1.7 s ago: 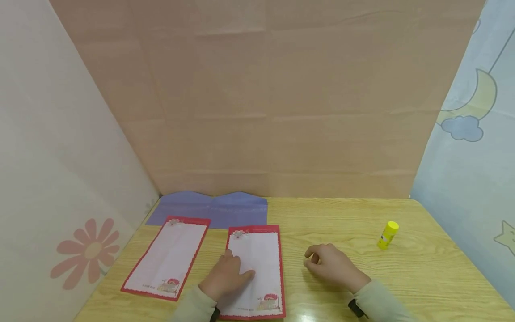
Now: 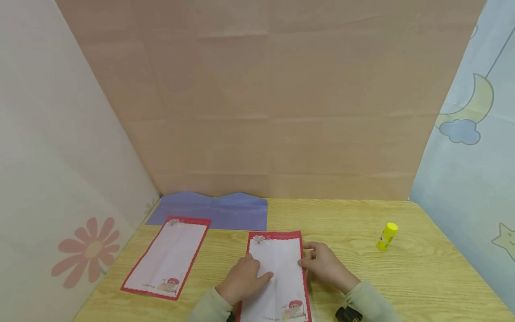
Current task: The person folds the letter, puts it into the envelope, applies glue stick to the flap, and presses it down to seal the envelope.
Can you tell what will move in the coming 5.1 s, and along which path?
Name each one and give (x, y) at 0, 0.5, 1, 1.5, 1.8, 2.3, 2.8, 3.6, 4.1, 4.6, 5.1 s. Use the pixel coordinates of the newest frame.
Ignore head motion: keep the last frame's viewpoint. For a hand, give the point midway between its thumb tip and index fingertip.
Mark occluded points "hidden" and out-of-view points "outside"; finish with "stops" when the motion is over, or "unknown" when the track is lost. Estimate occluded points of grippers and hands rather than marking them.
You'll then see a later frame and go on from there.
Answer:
red-bordered letter paper: (275, 276) (280, 263) (282, 255) (286, 255) (288, 270) (289, 275) (287, 276) (284, 283) (283, 283) (282, 274) (285, 277)
left hand: (269, 282) (258, 261) (257, 258) (259, 256) (257, 256) (258, 257) (266, 254) (282, 259) (277, 258) (273, 254) (276, 253)
right hand: (305, 259) (309, 257) (312, 249) (317, 246) (316, 247) (315, 246) (310, 246) (290, 260) (289, 265) (299, 254) (298, 254)

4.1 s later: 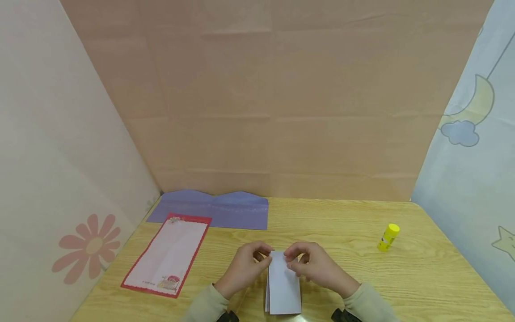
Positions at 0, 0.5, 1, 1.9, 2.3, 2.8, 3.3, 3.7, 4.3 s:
red-bordered letter paper: (283, 283) (283, 274) (285, 277) (283, 274) (286, 264) (290, 263) (294, 272) stops
purple envelope: (240, 211) (240, 211) (240, 211) (240, 211) (240, 211) (240, 211) (240, 210) (243, 212) (256, 225)
left hand: (278, 258) (274, 253) (276, 253) (272, 252) (269, 251) (259, 243) (248, 233) (253, 240) (267, 257)
right hand: (290, 265) (299, 254) (299, 254) (296, 259) (297, 259) (302, 257) (304, 260) stops

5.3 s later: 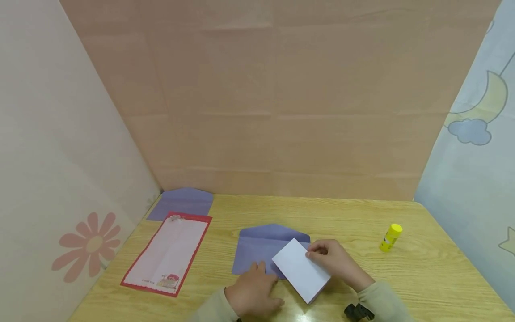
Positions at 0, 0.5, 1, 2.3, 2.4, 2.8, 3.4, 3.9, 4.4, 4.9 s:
red-bordered letter paper: (301, 270) (301, 276) (300, 276) (303, 234) (304, 230) (302, 221) (290, 237) (285, 242) (294, 230) (301, 218)
purple envelope: (271, 252) (273, 254) (273, 254) (280, 261) (280, 261) (284, 262) (290, 265) (291, 267) (291, 251) (289, 235)
left hand: (281, 300) (264, 265) (263, 264) (264, 268) (265, 268) (267, 269) (271, 271) (271, 271) (271, 256) (275, 251)
right hand: (311, 258) (311, 267) (311, 271) (321, 237) (322, 234) (320, 227) (306, 235) (300, 248) (307, 240) (314, 232)

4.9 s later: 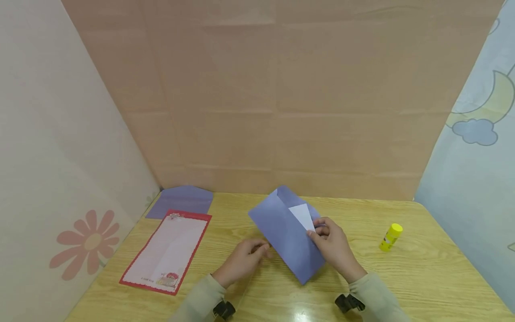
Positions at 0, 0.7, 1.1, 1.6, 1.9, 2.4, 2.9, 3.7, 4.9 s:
red-bordered letter paper: (302, 217) (301, 222) (302, 229) hidden hidden hidden hidden hidden hidden
purple envelope: (290, 234) (286, 232) (289, 236) (291, 238) (292, 239) (292, 240) (291, 243) (291, 244) (295, 250)
left hand: (275, 251) (269, 244) (269, 243) (270, 244) (271, 244) (271, 244) (271, 246) (275, 250) (266, 238)
right hand: (315, 232) (314, 230) (311, 232) (304, 238) stops

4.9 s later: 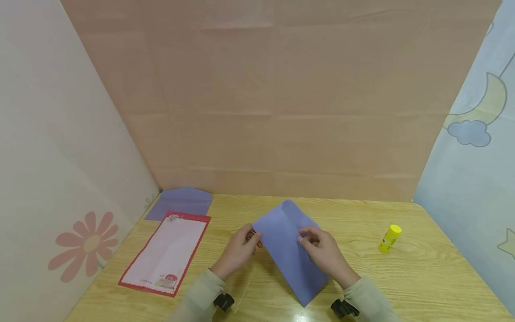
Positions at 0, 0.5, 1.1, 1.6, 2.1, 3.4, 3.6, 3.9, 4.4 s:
left hand: (265, 239) (262, 239) (263, 249) (266, 269) (261, 266) stops
right hand: (302, 239) (299, 246) (296, 253) (294, 259) (314, 256) (318, 259) (321, 254) (335, 235) (383, 218)

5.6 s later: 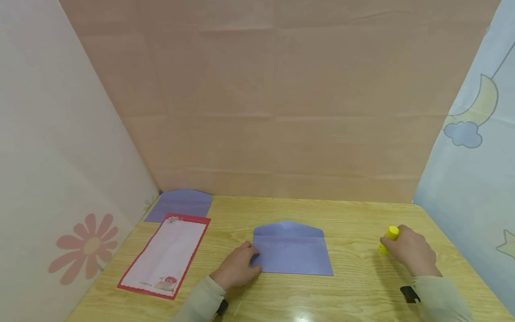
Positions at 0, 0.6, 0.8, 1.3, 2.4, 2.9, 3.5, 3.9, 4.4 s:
yellow glue stick: (389, 240) (371, 234) (364, 233) (330, 241) (290, 257) (289, 256) (289, 262) (293, 256) (294, 254)
yellow glue stick cap: (393, 232) (373, 222) (365, 219) (327, 225) (282, 239) (281, 239) (273, 239) (249, 236) (238, 248)
left hand: (263, 265) (266, 265) (268, 265) (288, 254) (292, 244) (292, 244) (282, 244) (258, 240) (242, 254)
right hand: (398, 239) (378, 234) (369, 234) (330, 241) (286, 259) (285, 258) (287, 264) (288, 257) (292, 252)

